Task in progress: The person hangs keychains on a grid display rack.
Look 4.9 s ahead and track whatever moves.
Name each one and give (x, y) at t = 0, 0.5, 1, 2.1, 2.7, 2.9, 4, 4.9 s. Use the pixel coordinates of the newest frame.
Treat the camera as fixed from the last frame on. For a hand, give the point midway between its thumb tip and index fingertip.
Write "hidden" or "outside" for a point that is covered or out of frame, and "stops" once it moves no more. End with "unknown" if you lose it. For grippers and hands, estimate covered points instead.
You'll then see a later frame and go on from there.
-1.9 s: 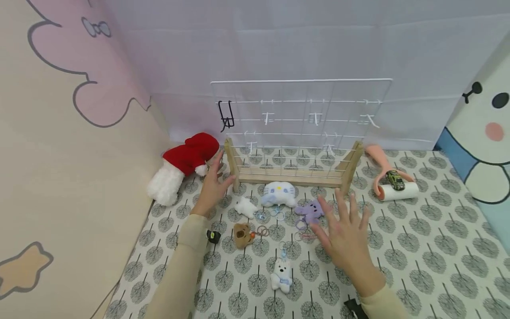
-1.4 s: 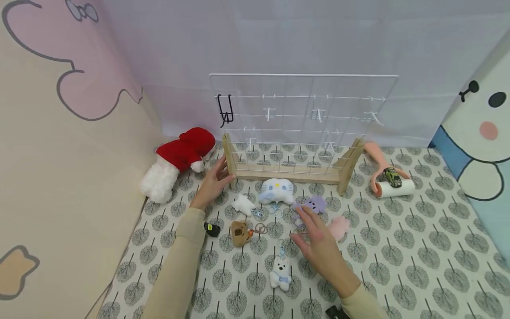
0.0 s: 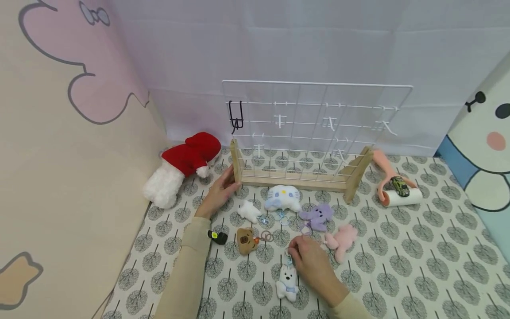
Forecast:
white bear plush keychain with blue scarf: (288, 282) (297, 255) (320, 215) (335, 179) (343, 176) stops
pink plush keychain: (342, 240) (342, 240) (342, 240) (342, 240) (342, 240) (342, 240) (342, 240) (353, 234)
right hand: (288, 250) (304, 229) (324, 197) (344, 164) (340, 196) (337, 210) (304, 240) (308, 238)

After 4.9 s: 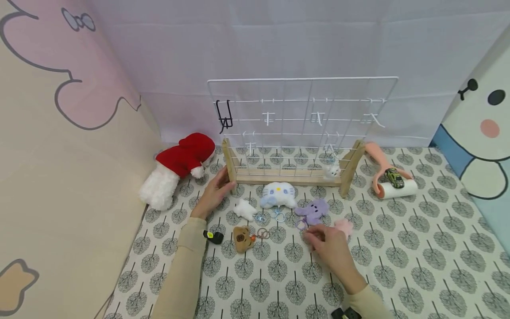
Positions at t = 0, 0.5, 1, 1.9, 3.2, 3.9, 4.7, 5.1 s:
pink plush keychain: (343, 229) (335, 221) (354, 184) (365, 163) (356, 155) stops
right hand: (304, 234) (336, 200) (365, 161) (377, 133) (318, 201) (299, 222) (300, 226) (300, 231)

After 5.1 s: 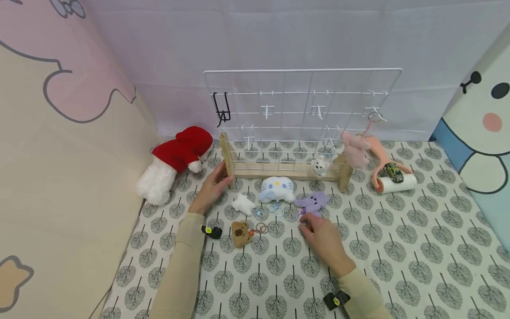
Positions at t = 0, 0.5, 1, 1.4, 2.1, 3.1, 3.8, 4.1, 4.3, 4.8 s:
purple bunny plush keychain: (313, 203) (313, 203) (313, 203) (313, 203) (315, 198) (309, 201) (296, 210) (293, 184) (298, 178) (308, 149)
right hand: (298, 225) (300, 227) (303, 225) (300, 220) (302, 219) (308, 220) (303, 194) (307, 175) (311, 159) (322, 123)

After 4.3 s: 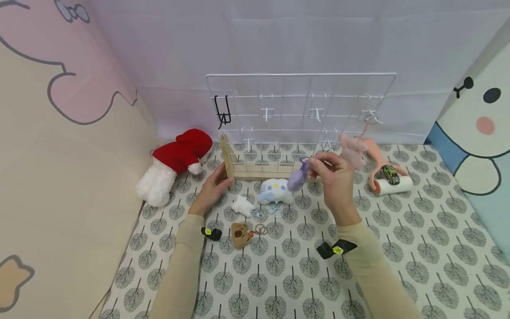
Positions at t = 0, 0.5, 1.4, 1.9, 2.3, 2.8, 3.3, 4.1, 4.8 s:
purple bunny plush keychain: (297, 179) (307, 150) (311, 137) stops
white wire hook: (327, 141) (327, 141) (327, 141) (327, 141) (327, 141) (327, 141) (327, 141) (285, 215) (288, 208)
right hand: (310, 160) (320, 126) (312, 138) (301, 163) (299, 171) (294, 185) (290, 201) (288, 222) (294, 215)

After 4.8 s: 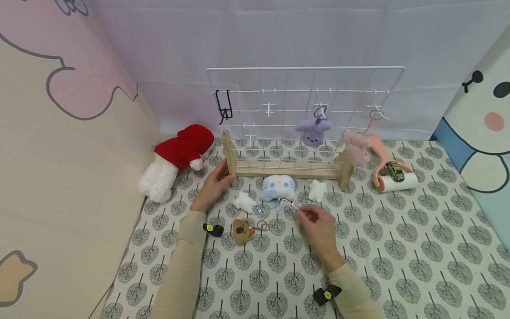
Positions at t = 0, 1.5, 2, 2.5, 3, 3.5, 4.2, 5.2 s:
white wire hook: (290, 205) (338, 133) (333, 140) stops
right hand: (296, 212) (335, 145) (325, 144) (317, 179) (303, 201) (300, 203) (312, 197) (302, 208)

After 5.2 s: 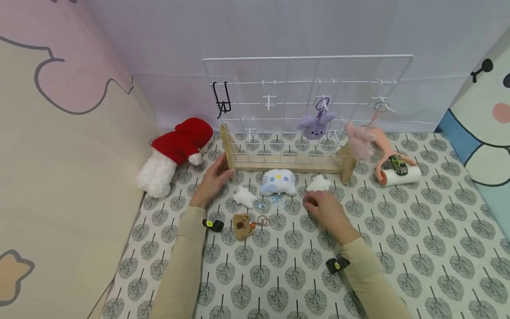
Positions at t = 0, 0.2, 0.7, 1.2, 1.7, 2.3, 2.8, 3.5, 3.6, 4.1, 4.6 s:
white bear plush keychain with blue scarf: (319, 183) (318, 183) (316, 186) (326, 171) (328, 164) (326, 158) stops
right hand: (303, 203) (303, 201) (327, 166) (344, 146) (346, 142) (329, 163) (291, 198) (279, 205) (278, 206) (280, 211) (285, 200)

